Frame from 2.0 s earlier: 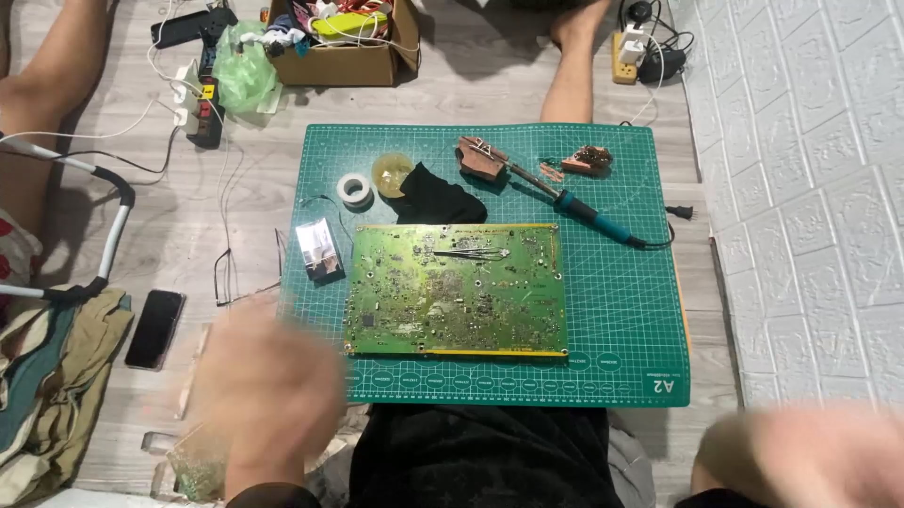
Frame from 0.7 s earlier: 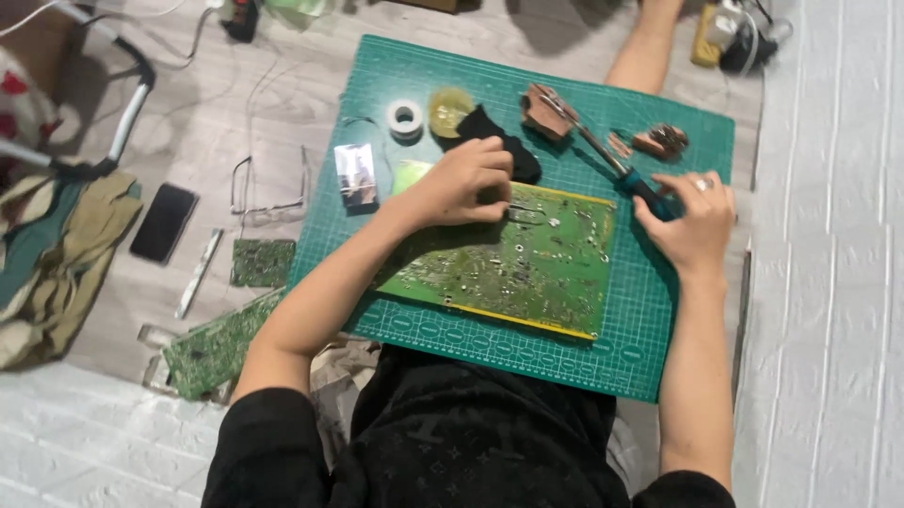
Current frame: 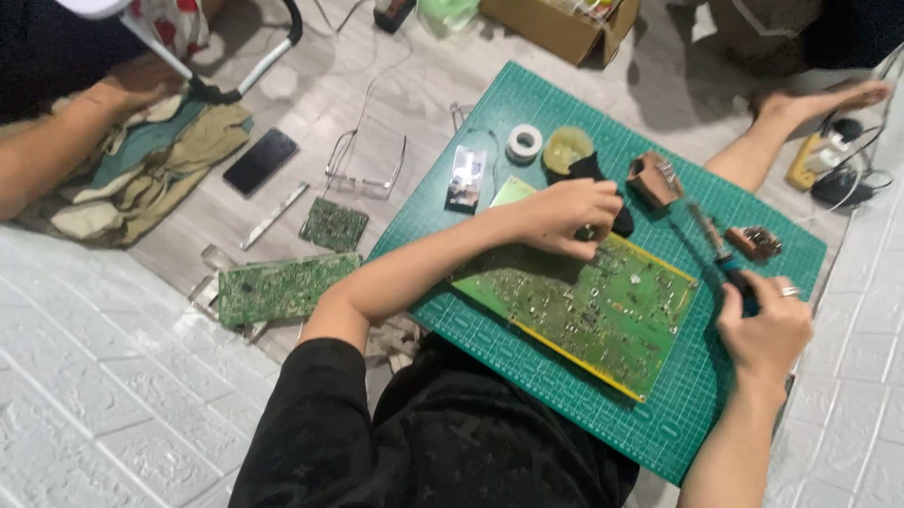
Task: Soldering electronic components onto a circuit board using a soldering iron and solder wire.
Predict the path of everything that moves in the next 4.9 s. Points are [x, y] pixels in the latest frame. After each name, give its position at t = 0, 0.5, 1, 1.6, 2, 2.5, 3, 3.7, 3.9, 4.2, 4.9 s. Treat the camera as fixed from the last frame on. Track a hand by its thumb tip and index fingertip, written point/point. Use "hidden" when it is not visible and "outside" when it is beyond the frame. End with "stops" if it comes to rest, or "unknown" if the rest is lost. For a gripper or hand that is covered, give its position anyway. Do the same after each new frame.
teal-handled soldering iron: [726, 264] [792, 281] [768, 289] [746, 289] [744, 291] [751, 291] [750, 296] stops
metal tweezers: [599, 251] [604, 254] [608, 256] [615, 265] [608, 269] [608, 265] [610, 266] [611, 256] stops
left hand: [591, 252]/[586, 239] [593, 253]/[591, 241] [597, 248]/[595, 237] [604, 256]/[600, 248] [598, 261]/[597, 252] [594, 261]/[591, 250] [600, 260]/[598, 249] [585, 233]/[621, 238] [590, 231]/[616, 240] [593, 237]/[607, 242] [587, 251]/[600, 247]
right hand: [731, 289]/[743, 277] [784, 308]/[803, 282] [780, 305]/[779, 280] [771, 289]/[756, 277] [767, 295]/[755, 279] [769, 301]/[763, 279] [768, 305]/[761, 285] [770, 300]/[761, 282] [769, 298]/[758, 281] [767, 297]/[758, 281] [768, 310]/[759, 286]

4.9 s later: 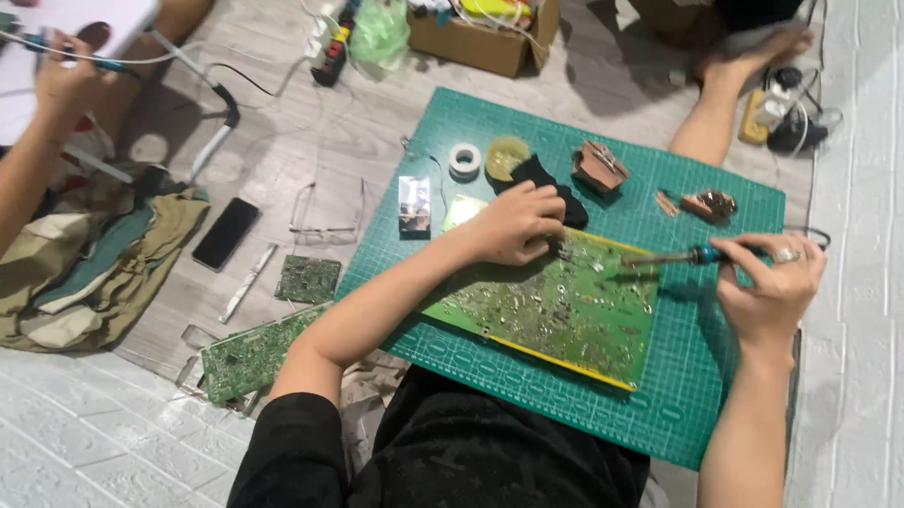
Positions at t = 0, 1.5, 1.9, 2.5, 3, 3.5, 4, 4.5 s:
teal-handled soldering iron: [702, 255] [740, 254] [722, 249] [726, 263] [727, 269] [727, 272] [713, 273] [708, 276]
metal tweezers: [564, 247] [558, 192] [553, 190] [539, 200] [556, 201] [560, 197] [556, 195] [556, 214]
left hand: [543, 246]/[554, 238] [555, 199]/[553, 201] [551, 199]/[549, 201] [558, 200]/[562, 179] [551, 202]/[561, 177] [551, 200]/[559, 190] [550, 199]/[554, 190] [568, 218]/[557, 211]
right hand: [731, 263]/[715, 241] [745, 249]/[773, 223] [744, 244]/[772, 237] [756, 244]/[758, 251] [749, 250]/[756, 260] [747, 254]/[758, 265] [752, 245]/[742, 256] [754, 248]/[734, 263]

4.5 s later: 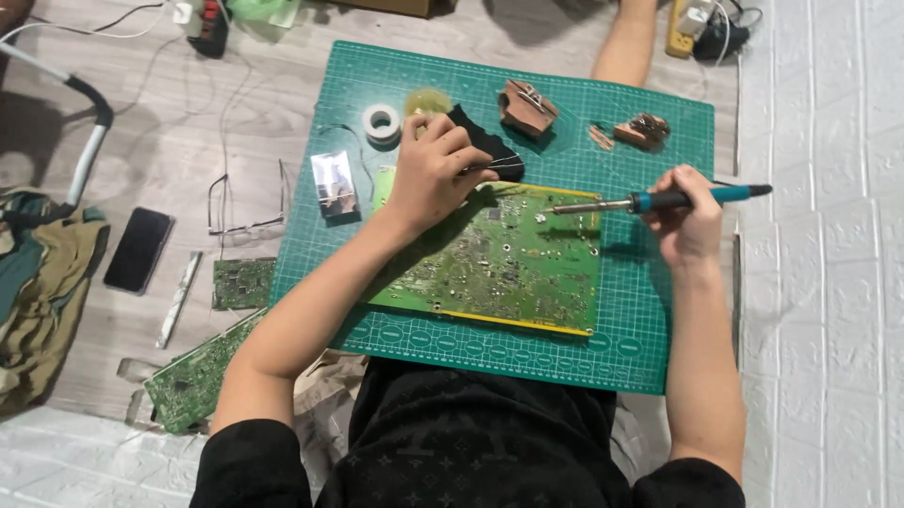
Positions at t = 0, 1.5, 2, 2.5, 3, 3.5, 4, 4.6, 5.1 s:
teal-handled soldering iron: [647, 202] [673, 176] [673, 174] [672, 168] [680, 190] [669, 189] [669, 188] [669, 188] [659, 193]
metal tweezers: [486, 165] [487, 200] [487, 200] [487, 200] [487, 200] [501, 205] stops
right hand: [686, 166]/[670, 185] [721, 149]/[701, 167] [717, 151]/[699, 168] [716, 142]/[700, 158] [726, 162]/[707, 176] [717, 157]/[692, 176] [718, 157]/[693, 177] [717, 154]/[691, 174] [708, 153]/[680, 178]

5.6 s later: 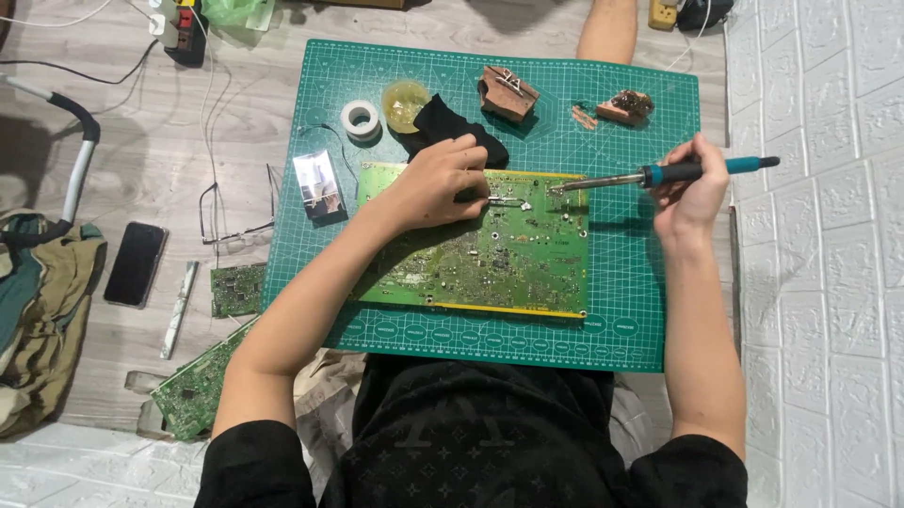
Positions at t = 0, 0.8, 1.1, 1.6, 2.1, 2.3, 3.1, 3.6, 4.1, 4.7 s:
teal-handled soldering iron: [657, 175] [657, 175] [659, 175] [660, 174] [651, 178] [639, 178] [626, 180] stops
right hand: [709, 134]/[680, 159] [709, 134]/[681, 159] [710, 137]/[687, 157] [710, 136]/[689, 158] [700, 134]/[673, 159] [686, 136]/[659, 163] [670, 137]/[644, 164] stops

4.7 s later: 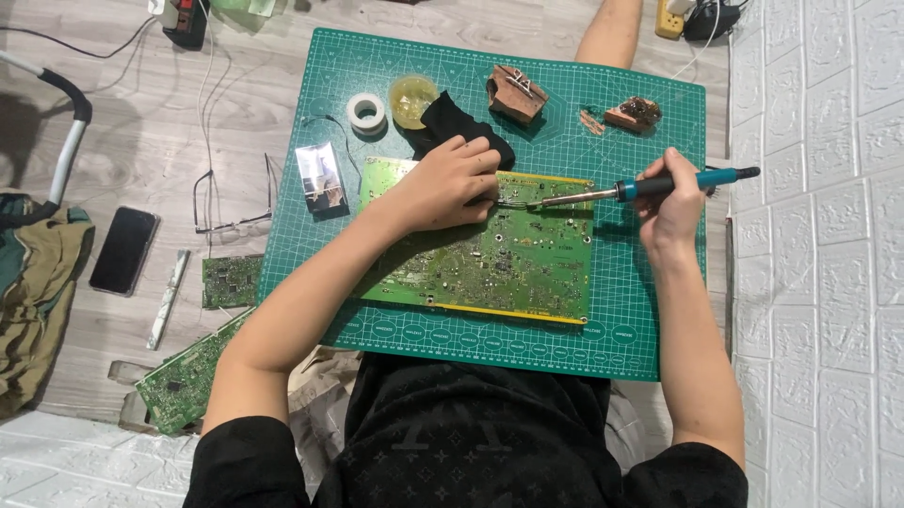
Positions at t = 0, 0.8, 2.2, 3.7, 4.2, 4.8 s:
teal-handled soldering iron: [633, 189] [637, 189] [653, 189] [653, 187] [655, 186] [660, 181]
right hand: [677, 147]/[653, 173] [679, 149]/[656, 173] [696, 147]/[671, 172] [697, 146]/[672, 172] [701, 143]/[675, 169] [704, 146]/[681, 168]

